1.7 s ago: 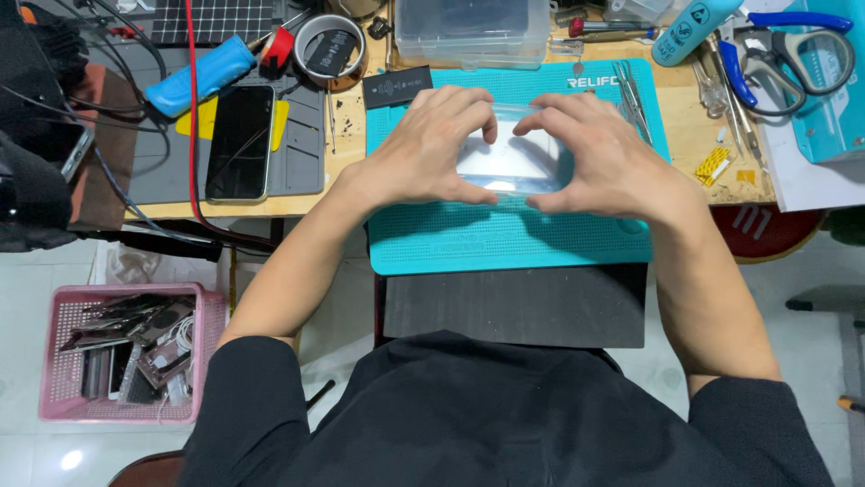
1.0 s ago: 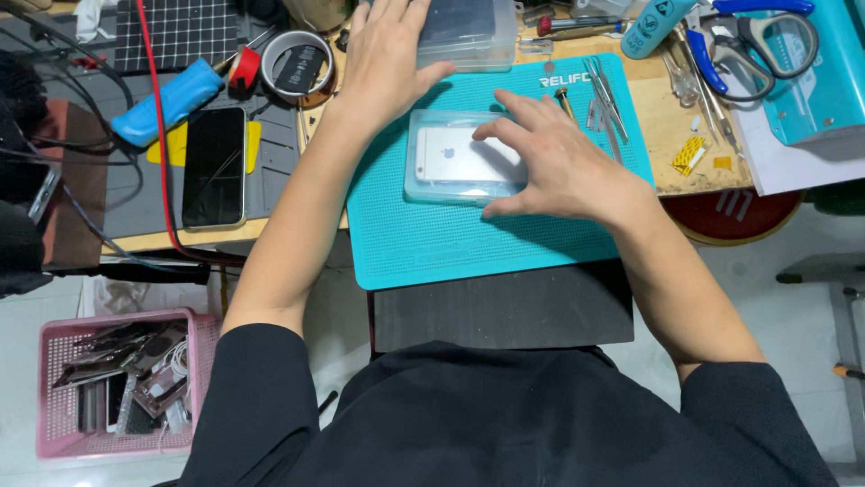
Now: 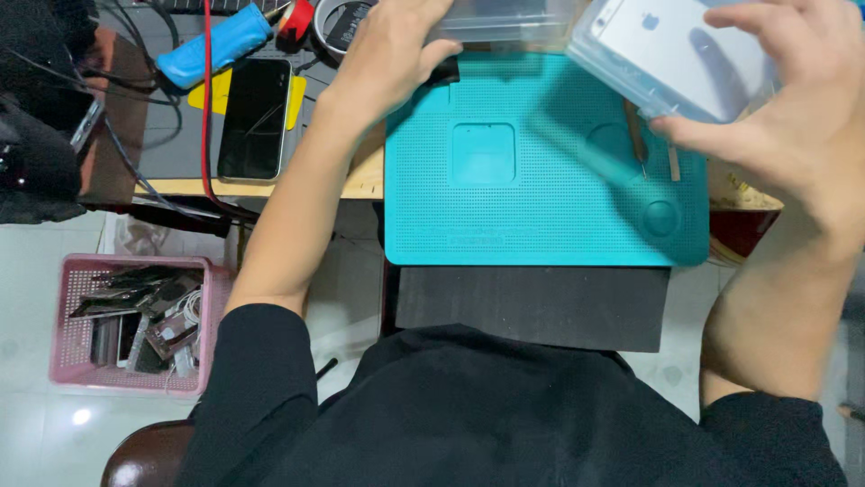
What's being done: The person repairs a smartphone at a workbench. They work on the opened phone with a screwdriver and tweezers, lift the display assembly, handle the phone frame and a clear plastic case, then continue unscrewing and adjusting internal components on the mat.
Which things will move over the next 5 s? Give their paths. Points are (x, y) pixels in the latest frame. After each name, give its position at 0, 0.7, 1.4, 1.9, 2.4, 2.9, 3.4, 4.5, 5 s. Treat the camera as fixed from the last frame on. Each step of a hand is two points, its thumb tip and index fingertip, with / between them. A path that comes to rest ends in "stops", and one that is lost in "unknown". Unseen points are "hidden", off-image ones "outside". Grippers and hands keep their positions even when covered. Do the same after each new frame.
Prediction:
clear plastic case with silver iPhone: (676, 51) (680, 63) (688, 64) (729, 55) (719, 56) (580, 79) (463, 43) hidden outside
clear hinged plastic case for black phone: (500, 14) (426, 35) (461, 67) (481, 71) (523, 138) (493, 167) (414, 153) (479, 113) (511, 126)
opened black smartphone: hidden (423, 35) (461, 65) (477, 68) (523, 133) (469, 151) (398, 145) (472, 107) (509, 121)
left hand: (459, 44)/outside (375, 88)/(373, 28) (422, 36)/(423, 30) (438, 31)/(444, 39) (492, 174)/(498, 130) (492, 157)/(475, 125) (336, 61)/(366, 54) unknown
right hand: (684, 127)/(733, 45) (684, 140)/(738, 68) (687, 148)/(745, 76) (714, 137)/(785, 70) (682, 138)/(746, 68) (553, 168)/(586, 81) (418, 150)/(421, 24) (462, 157)/(455, 60) (534, 182)/(518, 94)

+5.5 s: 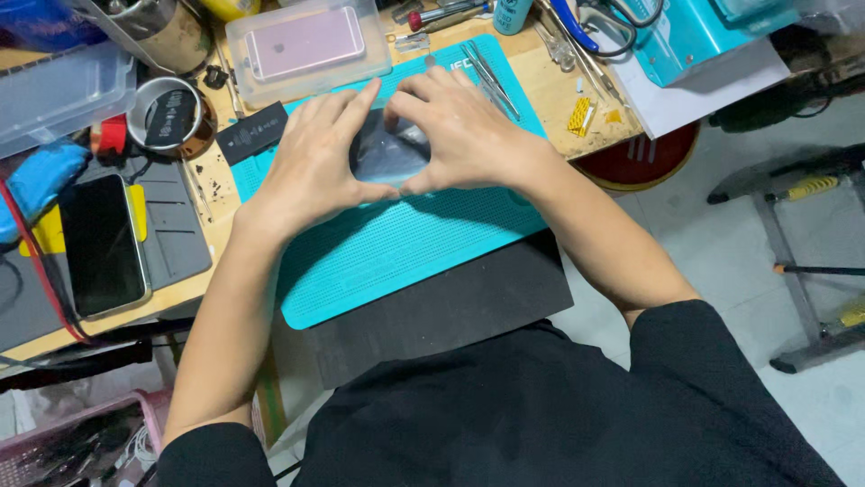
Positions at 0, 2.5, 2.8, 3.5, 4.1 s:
clear hinged plastic case for black phone: (399, 143) (505, 64) (423, 77) (289, 126) (297, 133)
opened black smartphone: (396, 142) hidden hidden (309, 116) (314, 129)
black L-shaped phone battery: hidden hidden hidden (333, 122) (335, 144)
left hand: (390, 198)/(376, 79) (412, 67)/(412, 59) unknown
right hand: (408, 186)/(395, 124) (660, 19)/(633, 52) (570, 30)/(535, 60) (368, 122)/(353, 82) (379, 100)/(363, 97)

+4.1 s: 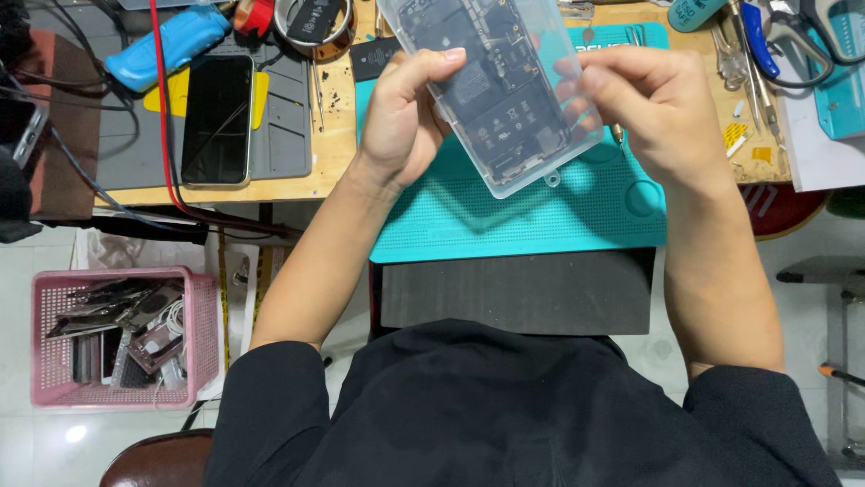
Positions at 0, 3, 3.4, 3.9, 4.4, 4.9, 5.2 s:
clear hinged plastic case for black phone: (489, 84) (494, 135) (496, 133) (508, 131) (498, 132) (501, 140) (504, 140)
opened black smartphone: (487, 84) (503, 129) (503, 129) (510, 126) (505, 133) (508, 141) (509, 141)
black L-shaped phone battery: (489, 106) (505, 135) (505, 135) (519, 130) (525, 137) (538, 145) (541, 144)
curved metal tweezers: (637, 38) (637, 38) (684, 13) (646, 70) (617, 147) (646, 177) (652, 179)
left hand: (452, 53)/(493, 43) (513, 41)/(519, 12) (521, 75)/(526, 55) (503, 150)/(510, 88) (519, 166)/(524, 112) (535, 180)/(544, 123) (530, 178)/(548, 121)
right hand: (592, 74)/(569, 65) (691, 64)/(694, 53) (670, 57)/(687, 42) (619, 110)/(612, 87) (602, 164)/(588, 143) (618, 174)/(609, 156) (622, 176)/(610, 152)

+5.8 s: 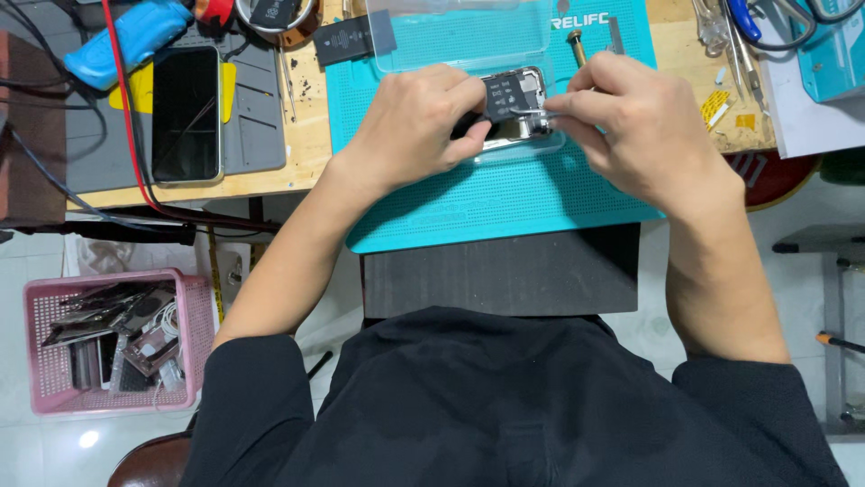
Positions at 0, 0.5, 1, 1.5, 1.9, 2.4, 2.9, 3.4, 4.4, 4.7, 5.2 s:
clear hinged plastic case for black phone: (473, 115) (473, 115) (473, 115) (473, 115) (473, 115) (474, 92) (478, 90) (479, 87) (476, 98) (480, 93) (477, 85)
opened black smartphone: (476, 112) (481, 111) (481, 111) (481, 111) (481, 111) (476, 87) (481, 86) (480, 82) (472, 94) (474, 90) (470, 84)
black L-shaped phone battery: (487, 100) (490, 85) (480, 44) (470, 7) outside stops
curved metal tweezers: (554, 114) (581, 51) (574, 19) outside outside outside outside (604, 12) stops
brass precision screwdriver: (580, 54) (580, 54) (580, 54) (580, 54) (580, 54) (580, 54) (580, 54) (580, 54) outside outside outside
left hand: (484, 124)/(469, 107) (489, 61)/(488, 53) outside (446, 27)/(453, 9) (450, 91)/(441, 41) (444, 118)/(445, 36) (448, 118)/(445, 38) (446, 111)/(448, 24) (437, 119)/(448, 37) (475, 76)/(476, 31) (514, 57)/(511, 21)
right hand: (558, 121)/(558, 107) (595, 44)/(602, 46) outside (578, 20)/(572, 7) (618, 16)/(614, 1) (610, 15)/(627, 3) (601, 26)/(620, 12) (617, 12)/(619, 2) outside outside outside

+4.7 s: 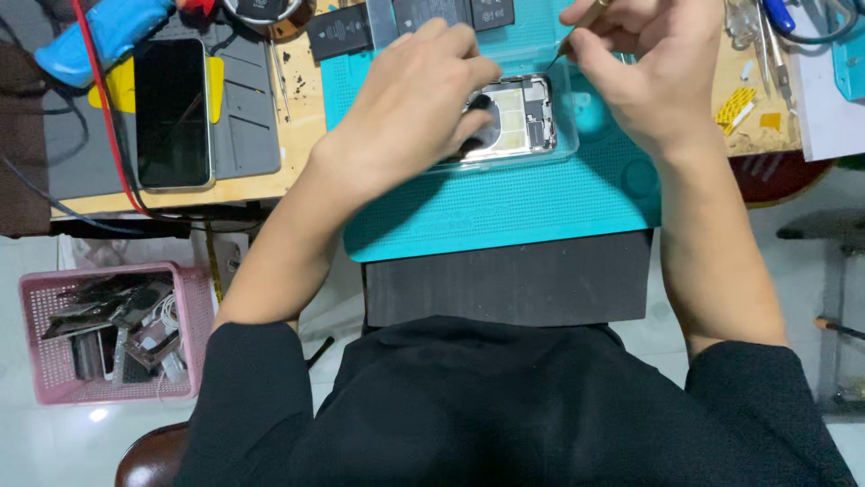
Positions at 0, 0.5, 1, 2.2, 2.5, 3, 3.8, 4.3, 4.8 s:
brass precision screwdriver: (584, 23) outside outside (574, 30) (559, 60) (582, 40) (582, 33) (583, 33) (573, 28)
left hand: (482, 125)/(485, 81) (524, 100)/(522, 62) (498, 100)/(475, 60) (491, 129)/(478, 83) (493, 144)/(482, 96) (527, 170)/(524, 100) (487, 168)/(522, 89) (486, 171)/(514, 99) (481, 164)/(501, 97)
right hand: (584, 32)/(596, 9) (573, 22)/outside (575, 18)/outside (564, 45)/outside (555, 61)/(586, 39) (577, 63)/(586, 9) (562, 60)/outside (554, 65)/outside (549, 67)/outside

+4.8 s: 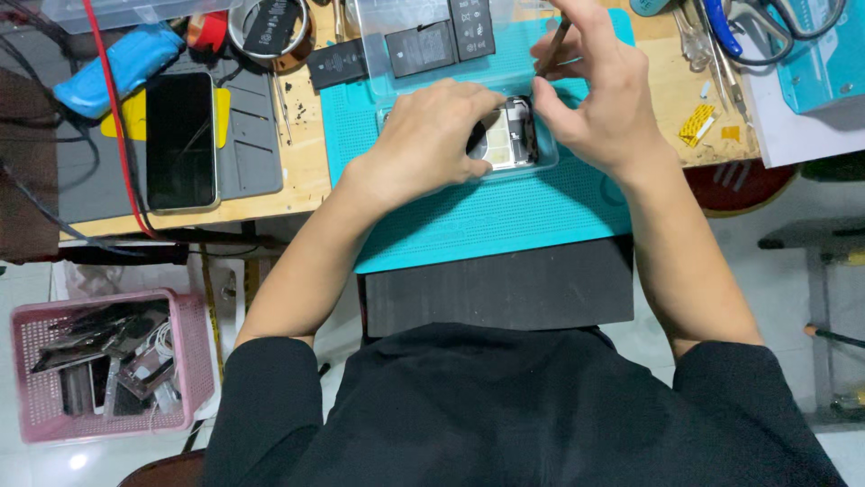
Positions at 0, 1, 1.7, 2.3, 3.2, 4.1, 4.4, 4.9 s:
clear hinged plastic case for black phone: (468, 134) (483, 130) (484, 126) (481, 115) (476, 113) (477, 150) (480, 155) (478, 146)
opened black smartphone: (461, 137) (476, 132) (478, 127) (475, 116) (470, 114) (473, 152) (477, 155) (476, 147)
brass precision screwdriver: (556, 45) (566, 56) (581, 104) (614, 86) (569, 114) (565, 147) stops
left hand: (481, 165)/(497, 106) (495, 160)/(511, 102) (494, 152)/(505, 104) (496, 140)/(527, 72) (492, 144)/(512, 75) (495, 182)/(502, 121) (499, 186)/(507, 124) (500, 183)/(510, 118)
right hand: (537, 78)/(558, 6) (581, 37)/(563, 53) (563, 120)/(583, 66) (596, 103)/(631, 49) (551, 125)/(567, 82) (556, 170)/(557, 119) (557, 171)/(562, 120) (556, 165)/(565, 111)

